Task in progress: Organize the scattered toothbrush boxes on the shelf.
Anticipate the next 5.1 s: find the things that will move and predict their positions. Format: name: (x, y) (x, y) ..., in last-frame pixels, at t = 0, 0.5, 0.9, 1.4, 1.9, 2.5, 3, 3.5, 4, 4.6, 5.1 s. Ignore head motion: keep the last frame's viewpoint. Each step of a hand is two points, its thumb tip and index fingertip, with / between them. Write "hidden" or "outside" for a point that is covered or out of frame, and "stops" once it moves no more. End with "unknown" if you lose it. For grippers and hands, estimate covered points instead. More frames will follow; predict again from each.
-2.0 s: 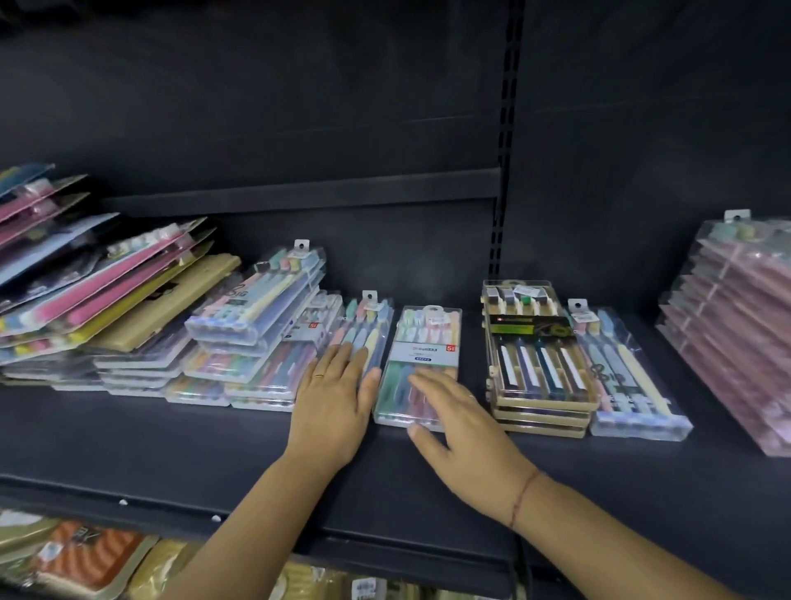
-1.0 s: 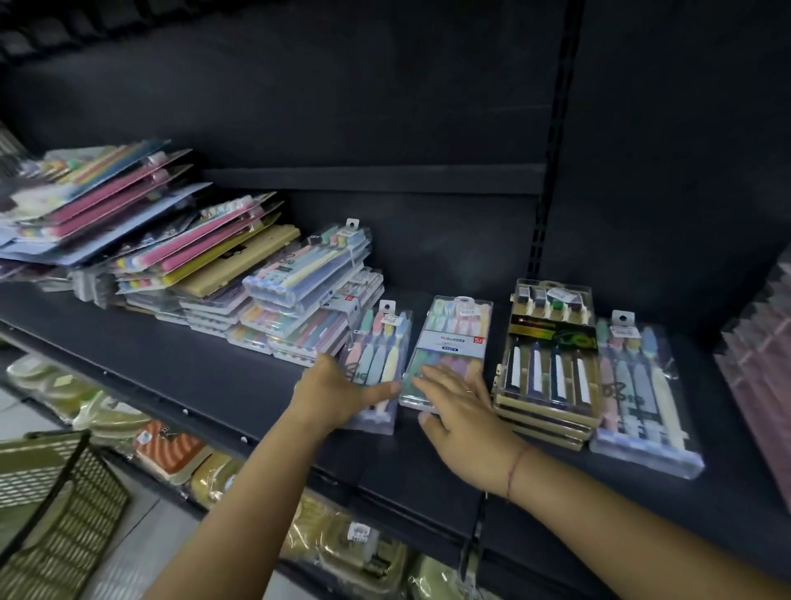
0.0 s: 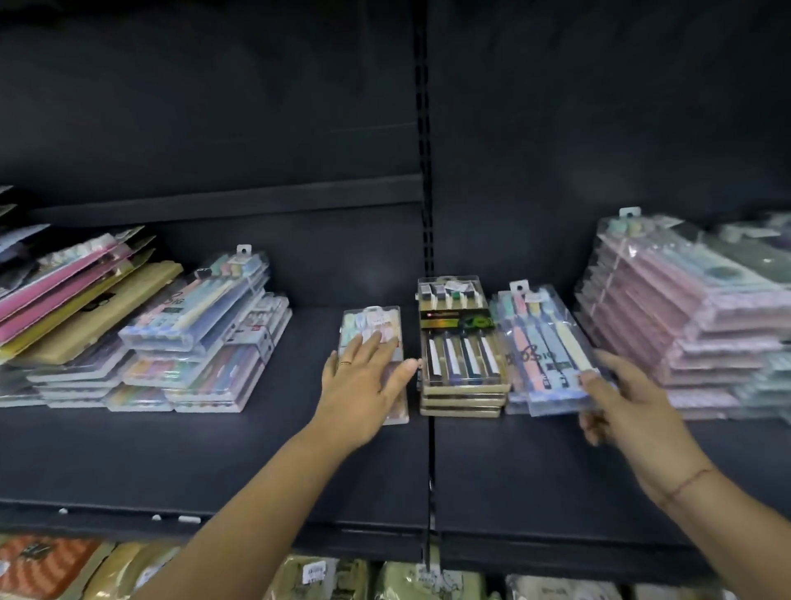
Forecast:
blue four-toothbrush box: (545, 346) (529, 343) (535, 336) (535, 336) (535, 336) (535, 336) (535, 336) (535, 336) (535, 336) hidden hidden
blue four-toothbrush box: (198, 298) (198, 298) (203, 293) (318, 306) (502, 314) (529, 321) (353, 374) (348, 407) (405, 355) (526, 326) (496, 326)
blue four-toothbrush box: (208, 329) (208, 329) (208, 329) (208, 329) (208, 329) (208, 329) (208, 329) (208, 329) (208, 329) (208, 329) (266, 342)
left hand: (411, 364)/(398, 332) (379, 409)/(375, 361) (203, 313)/(143, 304) (279, 391)/(236, 327) (364, 406)/(355, 358) (352, 397)/(331, 351) (291, 382)/(261, 345) (285, 381)/(260, 343) (284, 382)/(258, 345) (287, 384)/(257, 345) (270, 348)/(238, 325)
right hand: (582, 370)/(584, 346) (533, 386)/(570, 353) (274, 369)/(290, 346) (306, 335)/(314, 310) (523, 318)/(530, 295) (559, 325)/(564, 308) (368, 391)/(380, 355) (351, 436)/(398, 395) (443, 400)/(456, 365) (549, 327)/(563, 324) (428, 370)/(431, 334)

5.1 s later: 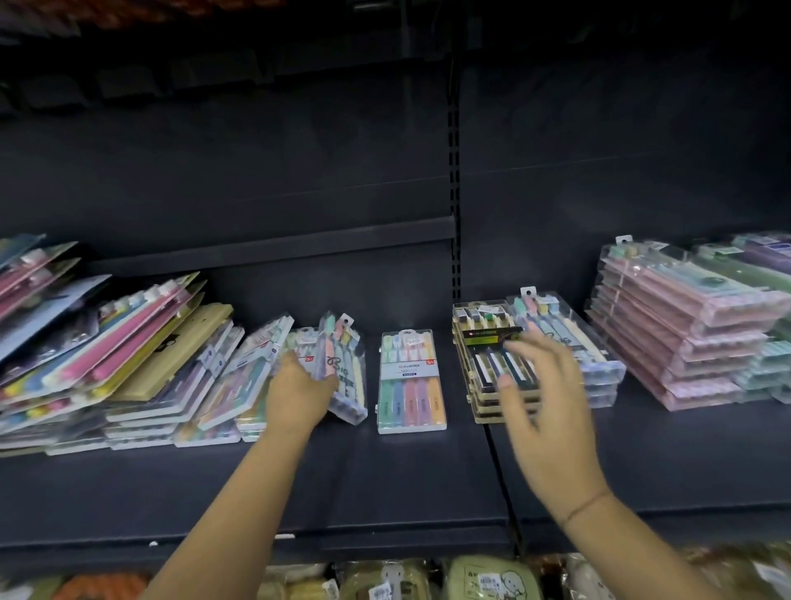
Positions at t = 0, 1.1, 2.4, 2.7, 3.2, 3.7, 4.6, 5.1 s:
blue four-toothbrush box: (339, 366) (413, 386) (494, 309) (571, 325) stops
clear case of pastel toothbrushes: (410, 380) (410, 380) (410, 380) (410, 380) hidden hidden hidden (425, 423)
clear case of pastel toothbrushes: (245, 371) (246, 365) (309, 351) (381, 344) (414, 375) (406, 373) (419, 398) (426, 414)
clear case of pastel toothbrushes: (278, 377) (278, 377) (278, 377) (278, 377) (278, 377) (294, 368) (387, 358) (416, 358)
left hand: (331, 374)/(296, 356) (275, 400)/(249, 380) (307, 382)/(291, 361) (391, 386)/(379, 362) (430, 420)/(426, 401) (353, 400)/(324, 373) (405, 361)/(353, 352) (391, 375)/(388, 359)
right hand: (504, 372)/(500, 343) (432, 410)/(429, 406) (546, 353)/(547, 332) (623, 342)/(626, 349) (458, 421)/(460, 404) (434, 426)/(427, 375) (418, 415)/(427, 363) (436, 406)/(451, 357)

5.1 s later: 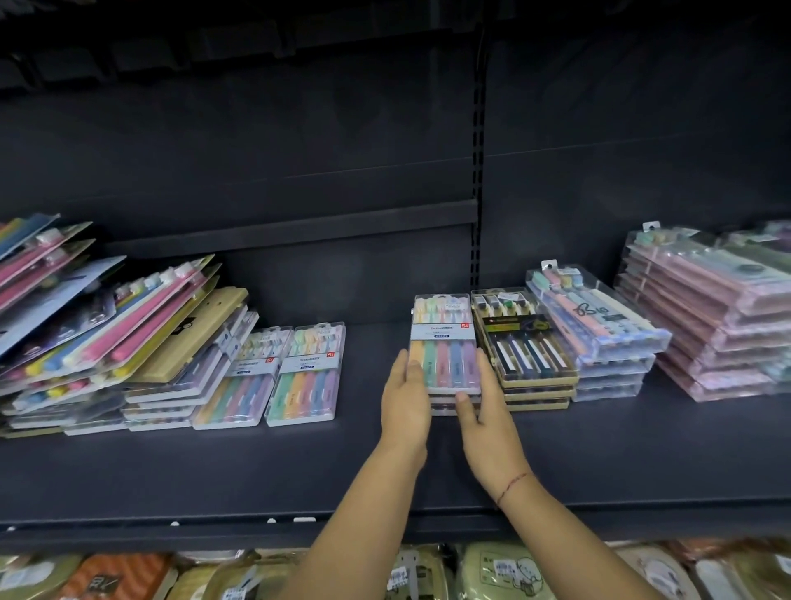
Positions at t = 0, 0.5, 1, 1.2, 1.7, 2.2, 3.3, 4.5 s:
clear case of pastel toothbrushes: (444, 343) (429, 350) (429, 350) (429, 350) (429, 350) (429, 350) (429, 350) hidden
clear case of pastel toothbrushes: (308, 372) (308, 372) (319, 372) (367, 371) (374, 373) (382, 386) (467, 327) hidden
clear case of pastel toothbrushes: (243, 377) (243, 377) (254, 378) (300, 376) (313, 374) (313, 397) (356, 353) (450, 320)
left hand: (411, 361)/(406, 345) (331, 362)/(326, 347) (290, 409)/(281, 382) (331, 407)/(329, 385) (322, 393)/(282, 387) (315, 407)/(320, 406) (345, 365)/(354, 364) (147, 337)/(113, 324)
right hand: (457, 393)/(473, 344) (408, 437)/(399, 406) (309, 438)/(316, 382) (357, 432)/(370, 377) (353, 456)/(358, 407) (397, 419)/(411, 404) (481, 343)/(494, 333) (307, 376)/(301, 378)

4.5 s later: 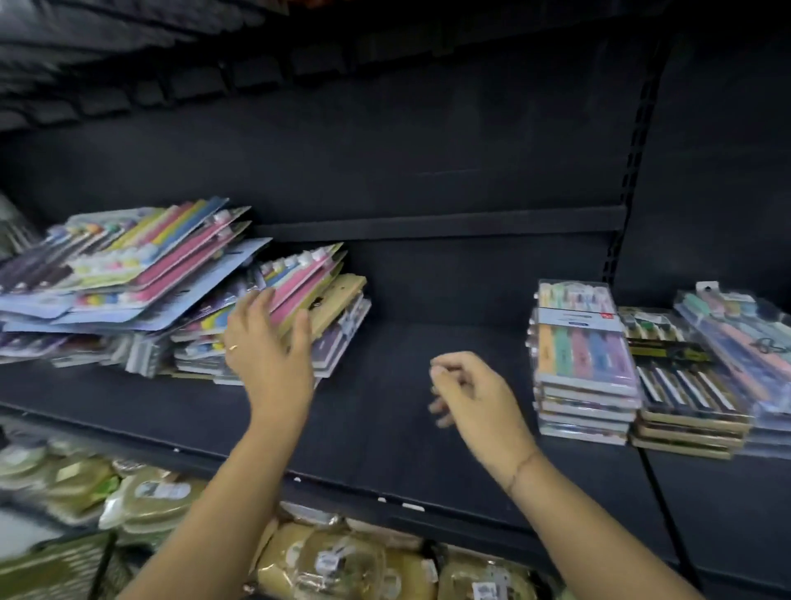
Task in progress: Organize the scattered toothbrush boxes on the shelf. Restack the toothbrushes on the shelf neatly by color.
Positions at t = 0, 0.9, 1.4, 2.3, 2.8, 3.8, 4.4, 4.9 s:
gold toothbrush box: (331, 303) (326, 308) (326, 309) (420, 354) (429, 381) (590, 312) (681, 356) (682, 347)
pair of pastel toothbrush cases: hidden (312, 356) (317, 357) (424, 421) (435, 451) (430, 398) (430, 398) (440, 396)
bunch of yellow-topped toothbrush blister packs: (278, 287) (271, 290) (263, 293) (278, 308) (321, 339) stops
left hand: (297, 310)/(271, 295) (244, 315)/(239, 337) (269, 338)/(259, 339) (297, 345)/(292, 364) (420, 390)/(419, 366) (536, 323)/(548, 325) (562, 339)/(535, 332) (465, 438)/(435, 386)
right hand: (432, 368)/(427, 370) (313, 321)/(327, 321) (315, 322)/(326, 325) (419, 380)/(426, 375) (430, 412)/(430, 393) (648, 383)/(635, 396) (715, 404)/(703, 413) (474, 480)/(486, 408)

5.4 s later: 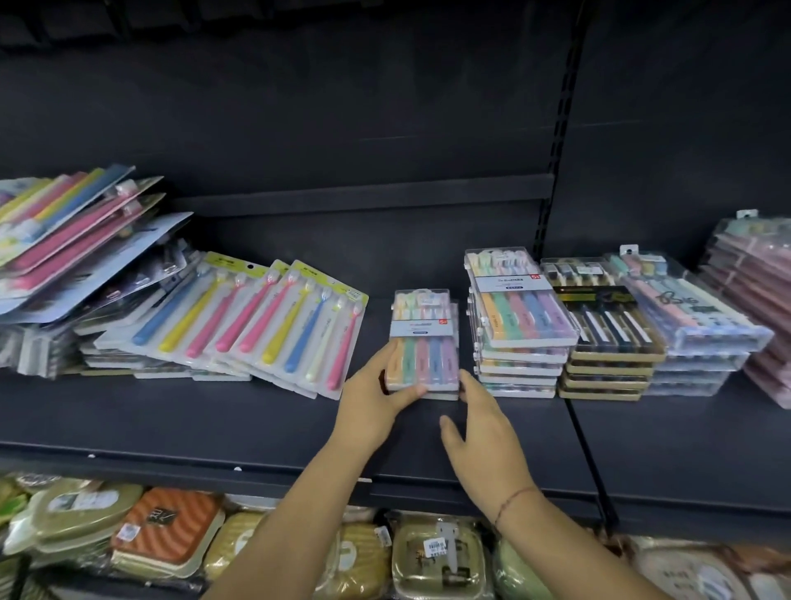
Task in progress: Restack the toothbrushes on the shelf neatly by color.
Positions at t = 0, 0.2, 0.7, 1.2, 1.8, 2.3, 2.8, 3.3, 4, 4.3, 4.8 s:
pair of pastel toothbrush cases: (423, 341) (440, 333) stops
bunch of yellow-topped toothbrush blister packs: (257, 322) (257, 322) (257, 322) (267, 321) (303, 350) (339, 348) (322, 351) (312, 336) stops
clear case of pastel toothbrushes: hidden hidden hidden hidden hidden (228, 328) (228, 328) (228, 328) (228, 326) (235, 325) (232, 303)
left hand: (425, 389)/(414, 338) (439, 380)/(425, 328) (254, 337)/(203, 329) (253, 338)/(251, 348) (208, 365)/(237, 369) (285, 399)/(300, 401) (263, 371)/(268, 395) (276, 395)/(243, 353) (217, 346)/(218, 349) (215, 345)/(217, 352) (230, 330)/(234, 338)
right hand: (443, 411)/(459, 361) (457, 424)/(475, 373) (336, 382)/(343, 367) (315, 371)/(321, 372) (342, 377)/(378, 349) (355, 358)/(397, 314) (322, 397)/(365, 349) (325, 396)/(353, 332) (312, 392)/(359, 331) (313, 392)/(360, 332) (333, 369)/(361, 331)

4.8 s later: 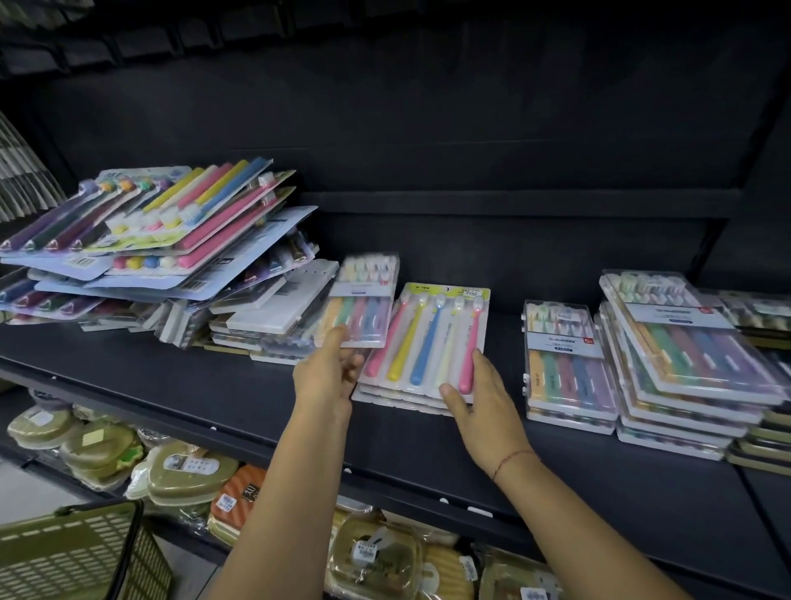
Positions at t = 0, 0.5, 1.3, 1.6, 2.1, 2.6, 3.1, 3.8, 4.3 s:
clear case of pastel toothbrushes: (690, 334) (690, 334) (690, 334) (690, 334) (675, 330) (662, 326) stops
bunch of yellow-topped toothbrush blister packs: (429, 343) (429, 343) (429, 343) (429, 343) (429, 343) (429, 343) (420, 336) (415, 334) (418, 340)
clear case of pastel toothbrushes: (360, 301) (522, 334) (575, 343) stops
clear case of pastel toothbrushes: (355, 334) (355, 334) (355, 334) (355, 334) (355, 334) (355, 334) (356, 324) (352, 330) (341, 343)
left hand: (350, 327)/(352, 335) (538, 381)/(532, 375) (562, 369)/(535, 348) (583, 374)/(531, 337) (551, 374)/(517, 339) (335, 361)/(333, 353) (349, 354)/(350, 348) (356, 386)/(344, 341) (350, 394)/(339, 362)
right hand: (445, 382)/(474, 344) (571, 377)/(535, 391) (605, 400)/(584, 413) (671, 405)/(723, 346) (627, 406)/(662, 361) (402, 406)/(406, 351) (396, 393)/(403, 364) (402, 393)/(399, 359) (405, 397)/(410, 372)

